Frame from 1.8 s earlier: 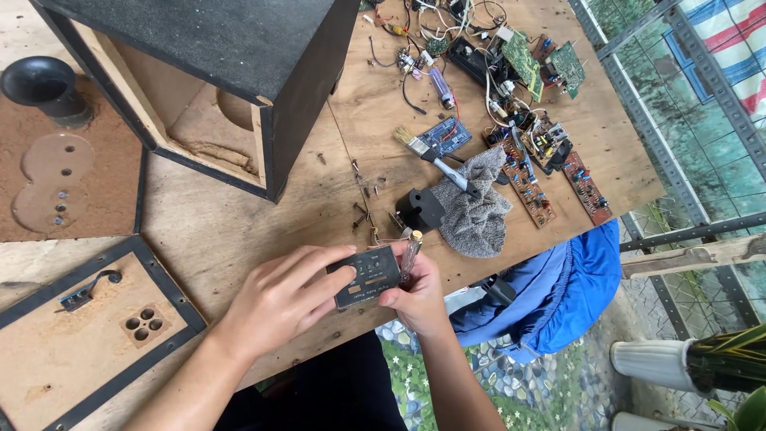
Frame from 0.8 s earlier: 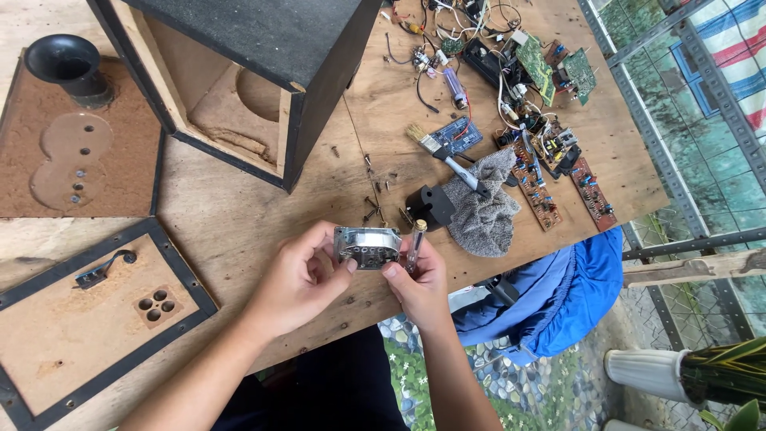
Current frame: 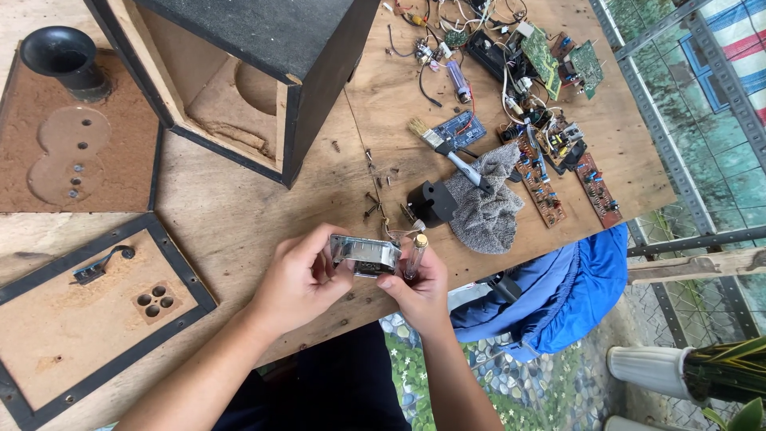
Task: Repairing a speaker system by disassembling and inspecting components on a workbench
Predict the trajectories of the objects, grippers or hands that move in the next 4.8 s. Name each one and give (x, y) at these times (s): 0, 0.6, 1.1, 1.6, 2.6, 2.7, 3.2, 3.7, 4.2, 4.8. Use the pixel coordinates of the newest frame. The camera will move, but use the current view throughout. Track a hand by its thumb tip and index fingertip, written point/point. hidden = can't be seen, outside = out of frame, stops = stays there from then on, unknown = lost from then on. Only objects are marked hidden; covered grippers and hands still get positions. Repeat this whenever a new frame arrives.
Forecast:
clear-handled screwdriver with brass cap: (415, 256) (417, 258) (415, 262) (414, 252) (414, 251) (414, 250) (411, 253) (411, 255) (403, 245) (395, 240)
right hand: (375, 276)/(394, 263) (381, 273)/(395, 263) (378, 277)/(394, 267) (373, 266)/(388, 257) (375, 265)/(389, 255) (377, 266)/(390, 255) (377, 270)/(391, 257) (377, 273)/(392, 261) (384, 257)/(383, 265) (377, 251)/(375, 262)

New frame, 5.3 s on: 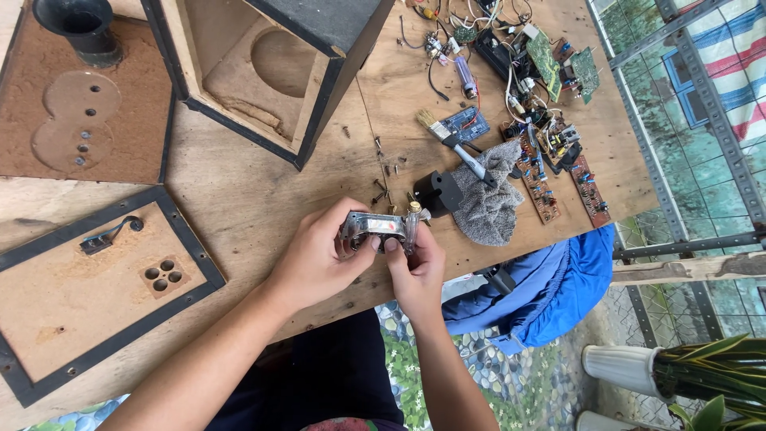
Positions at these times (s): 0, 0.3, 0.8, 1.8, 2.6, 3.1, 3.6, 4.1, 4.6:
clear-handled screwdriver with brass cap: (412, 226) (404, 240) (416, 238) (414, 233) (412, 223) (411, 225) (402, 224) stops
left hand: (372, 240)/(369, 224) (368, 240)/(364, 219) (373, 248)/(376, 224) (362, 236)/(363, 221) (363, 236)/(365, 222) (360, 229)/(364, 212) (353, 232)/(358, 217) stops
right hand: (389, 238)/(387, 241) (382, 247)/(384, 242) (394, 243)/(394, 248) (393, 238)/(391, 245) (395, 236)/(391, 227) (402, 242)/(394, 210) (378, 238)/(386, 210) (377, 240)/(384, 218) (371, 240)/(384, 217)

